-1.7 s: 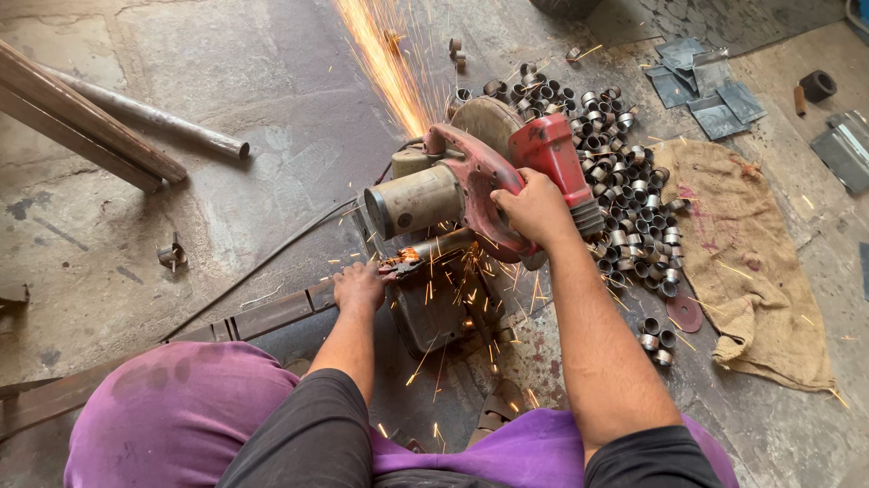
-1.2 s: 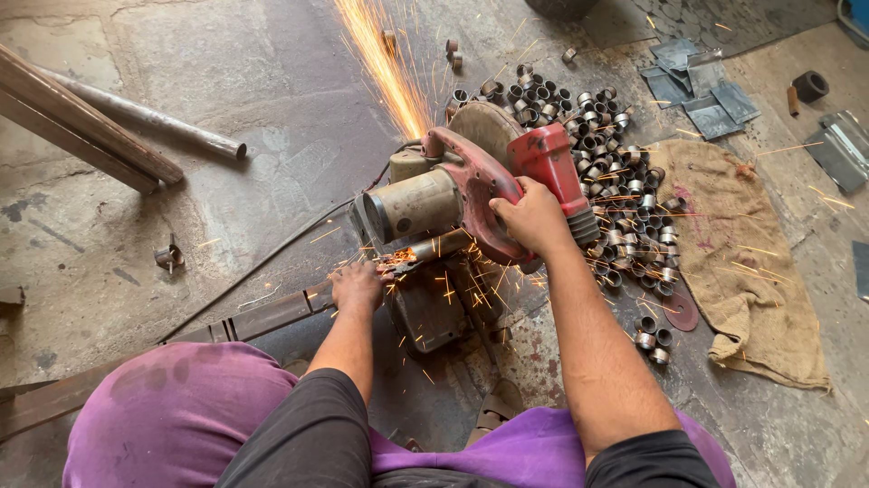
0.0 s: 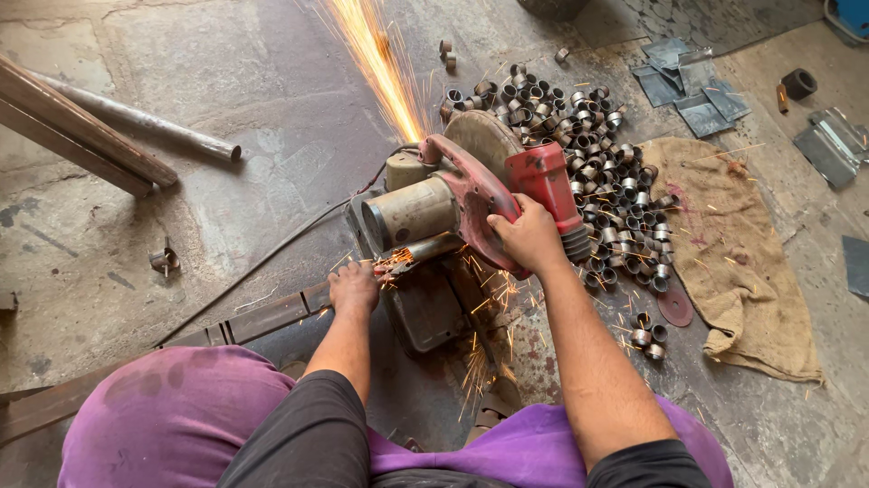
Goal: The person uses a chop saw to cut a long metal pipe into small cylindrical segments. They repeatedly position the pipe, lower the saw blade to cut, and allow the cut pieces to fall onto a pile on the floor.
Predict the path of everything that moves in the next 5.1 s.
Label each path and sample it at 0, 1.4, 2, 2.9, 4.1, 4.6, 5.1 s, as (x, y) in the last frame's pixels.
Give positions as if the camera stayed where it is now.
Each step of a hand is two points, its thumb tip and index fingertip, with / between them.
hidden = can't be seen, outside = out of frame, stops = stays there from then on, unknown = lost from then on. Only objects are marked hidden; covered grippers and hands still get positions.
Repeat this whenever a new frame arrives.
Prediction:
red chop saw: (471, 198) (473, 206) (478, 212) (453, 161) (457, 174) (461, 176) (463, 180)
left hand: (370, 279)/(366, 273) (384, 277)/(367, 269) (392, 276)/(371, 270) (398, 276)/(377, 270) stops
right hand: (492, 219)/(504, 206) (496, 228)/(506, 214) (499, 239)/(510, 222) (468, 146)/(474, 143) (476, 178)/(483, 169) (477, 180)/(485, 171) (479, 187)/(487, 174)

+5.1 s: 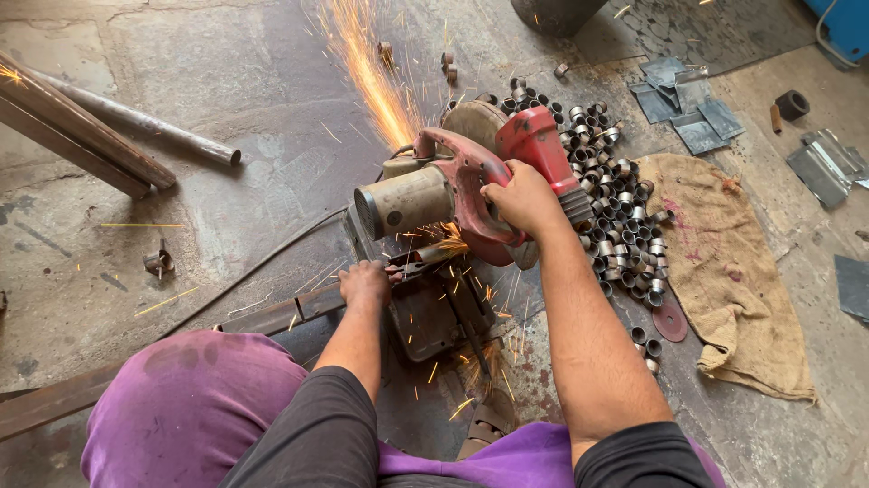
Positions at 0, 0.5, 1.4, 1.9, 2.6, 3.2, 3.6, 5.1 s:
red chop saw: (468, 186) (469, 187) (470, 196) (470, 204) (472, 208) (476, 211) (473, 211) (466, 148)
red-handled pliers: (399, 271) (398, 269) (395, 268) (394, 270) (395, 268) (396, 267) (395, 266) (394, 250)
short steel pipe: (440, 251) (440, 248) (439, 248) (438, 250) (438, 249) (438, 250) (434, 253) (445, 232)
left hand: (400, 279)/(378, 272) (392, 276)/(379, 269) (385, 275)/(380, 268) (376, 277)/(377, 269) (378, 278)/(379, 266) (389, 272)/(379, 265) (401, 272)/(377, 264) (395, 263)/(383, 254)
right hand: (485, 193)/(492, 181) (488, 195)/(495, 186) (489, 211)/(500, 196) (489, 224)/(501, 208) (491, 234)/(503, 216) (494, 236)/(506, 217) (492, 242)/(502, 221) (473, 136)/(476, 134)

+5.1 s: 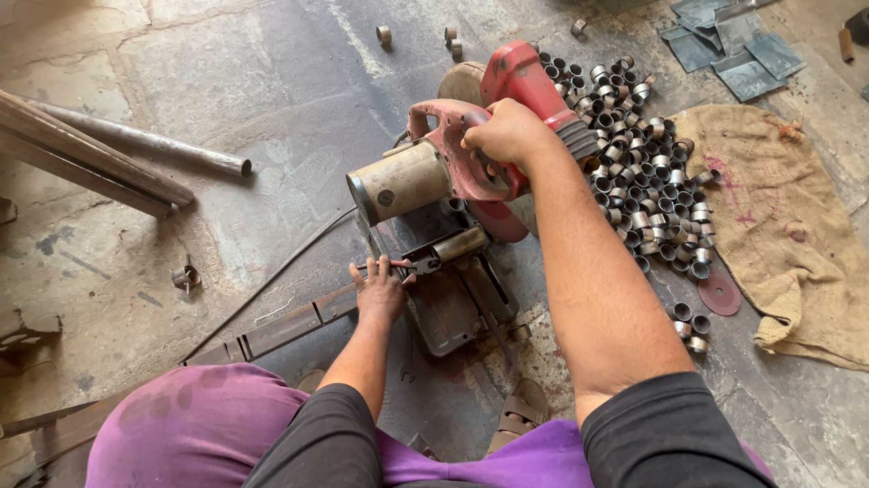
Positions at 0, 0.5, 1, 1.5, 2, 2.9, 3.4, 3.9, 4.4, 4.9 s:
red chop saw: (462, 160) (458, 159) (458, 159) (450, 156) (443, 155) (447, 157) (445, 160) (452, 172) (456, 182) (457, 184)
red-handled pliers: (407, 268) (412, 265) (412, 267) (375, 256) (393, 256) (408, 276) (416, 271) stops
short steel pipe: (460, 244) (461, 240) (462, 241) (412, 222) (436, 227) (454, 249) stops
left hand: (408, 282)/(397, 273) (414, 280)/(399, 284) (414, 273)/(404, 270) (373, 268)/(359, 271) (385, 266)/(379, 270) (389, 294)/(389, 290) (398, 290)/(402, 285) (410, 278)/(399, 281) (413, 273)/(398, 281) (401, 283)/(397, 280)
right hand: (467, 146)/(473, 142) (463, 148)/(469, 142) (467, 147)/(471, 143) (458, 137)/(469, 133) (455, 139)/(463, 134) (453, 140)/(461, 136) (454, 145)/(459, 138) (468, 165)/(473, 166) (473, 181)/(478, 178) (474, 182)/(480, 178)

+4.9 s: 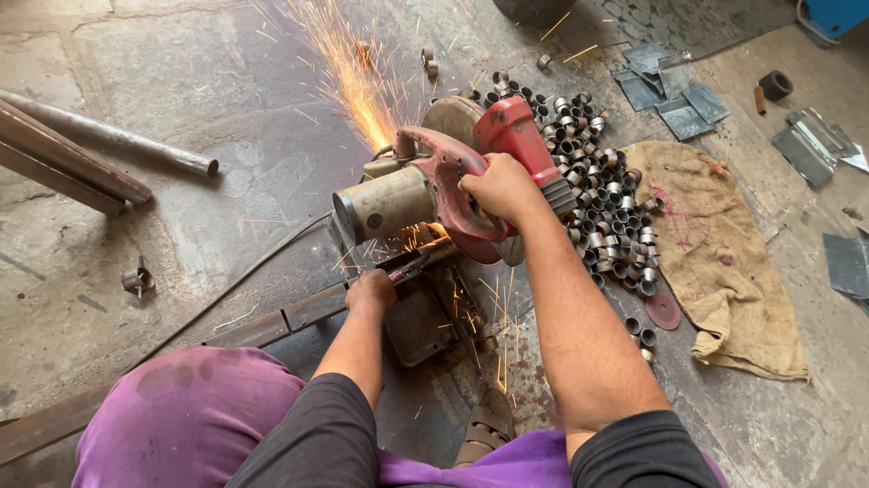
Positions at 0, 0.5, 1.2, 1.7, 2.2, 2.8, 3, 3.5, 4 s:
red chop saw: (449, 186) (452, 186) (455, 193) (457, 196) (456, 199) (458, 203) (460, 205) (460, 210) (460, 215)
right hand: (466, 185)/(471, 182) (467, 187)/(474, 181) (470, 196)/(479, 188) (471, 200)/(480, 190) (473, 205)/(482, 190) (474, 214)/(484, 201) (474, 218)/(485, 203) (476, 225)/(486, 210) (477, 233)/(487, 215)

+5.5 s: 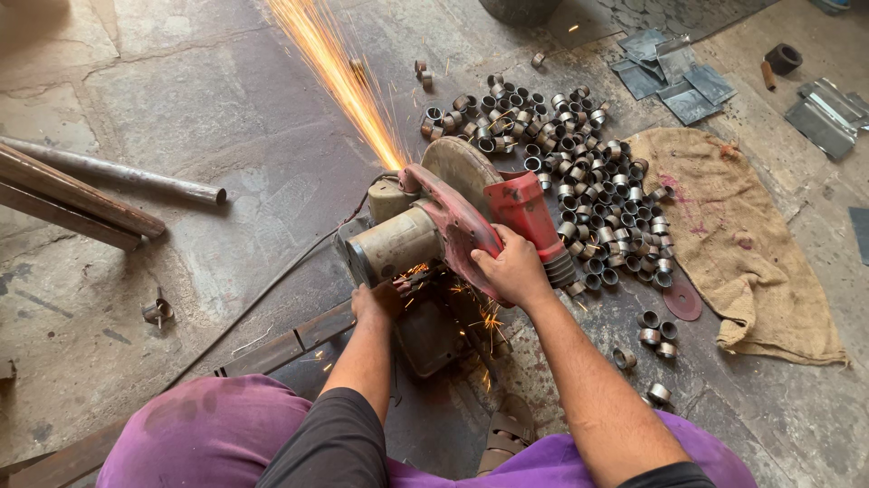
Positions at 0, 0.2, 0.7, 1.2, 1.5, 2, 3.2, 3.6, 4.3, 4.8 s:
red chop saw: (456, 230) (458, 233) (443, 189) (428, 181) (424, 180) (426, 184) (435, 196) (437, 198) (441, 203) (444, 207)
red-handled pliers: (398, 289) (399, 286) (402, 283) (403, 281) (406, 276) stops
short steel pipe: (428, 272) (428, 272) (441, 258) (443, 256) (440, 253) (443, 253) (440, 259) stops
left hand: (393, 299)/(389, 298) (398, 283)/(385, 286) (396, 295)/(384, 292) (413, 284)/(396, 281) (415, 283)/(392, 280) (418, 282)/(397, 282) (419, 283)/(398, 284) (419, 283)/(398, 283) (408, 290)/(400, 284) (412, 288)/(401, 285)
right hand: (476, 253)/(485, 234) (476, 259)/(489, 234) (450, 175)/(459, 169) (436, 164)/(444, 161) (435, 168)/(444, 163) (440, 172)/(448, 173) (443, 192)/(458, 188) (446, 194)/(460, 190) (451, 200)/(468, 196) (454, 207)/(469, 197)

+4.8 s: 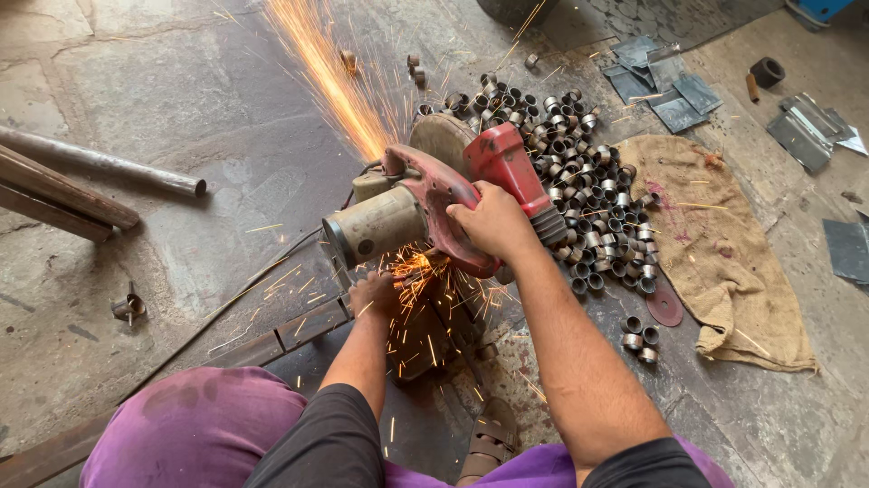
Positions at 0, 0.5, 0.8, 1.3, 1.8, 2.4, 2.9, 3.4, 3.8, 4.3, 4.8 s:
red chop saw: (440, 209) (438, 213) (441, 215) (440, 217) (440, 218) (443, 221) (443, 223) (441, 223) (442, 228) (434, 195) (425, 181)
left hand: (400, 288)/(389, 284) (392, 290)/(387, 282) (387, 291)/(387, 284) (386, 282)/(384, 280) (386, 283)/(388, 280) (389, 289)/(387, 285) (393, 285)/(392, 278) (397, 280)/(397, 272) (404, 279)/(393, 267) (411, 273)/(388, 267) (414, 277)/(398, 272)
right hand: (451, 209)/(466, 200) (452, 218)/(469, 202) (454, 221)/(471, 205) (456, 226)/(471, 210) (457, 232)/(472, 219) (457, 237)/(470, 222) (458, 241)/(470, 225) (457, 243)/(469, 227) (462, 252)/(474, 231) (450, 193)/(459, 186) (439, 168)/(442, 167)

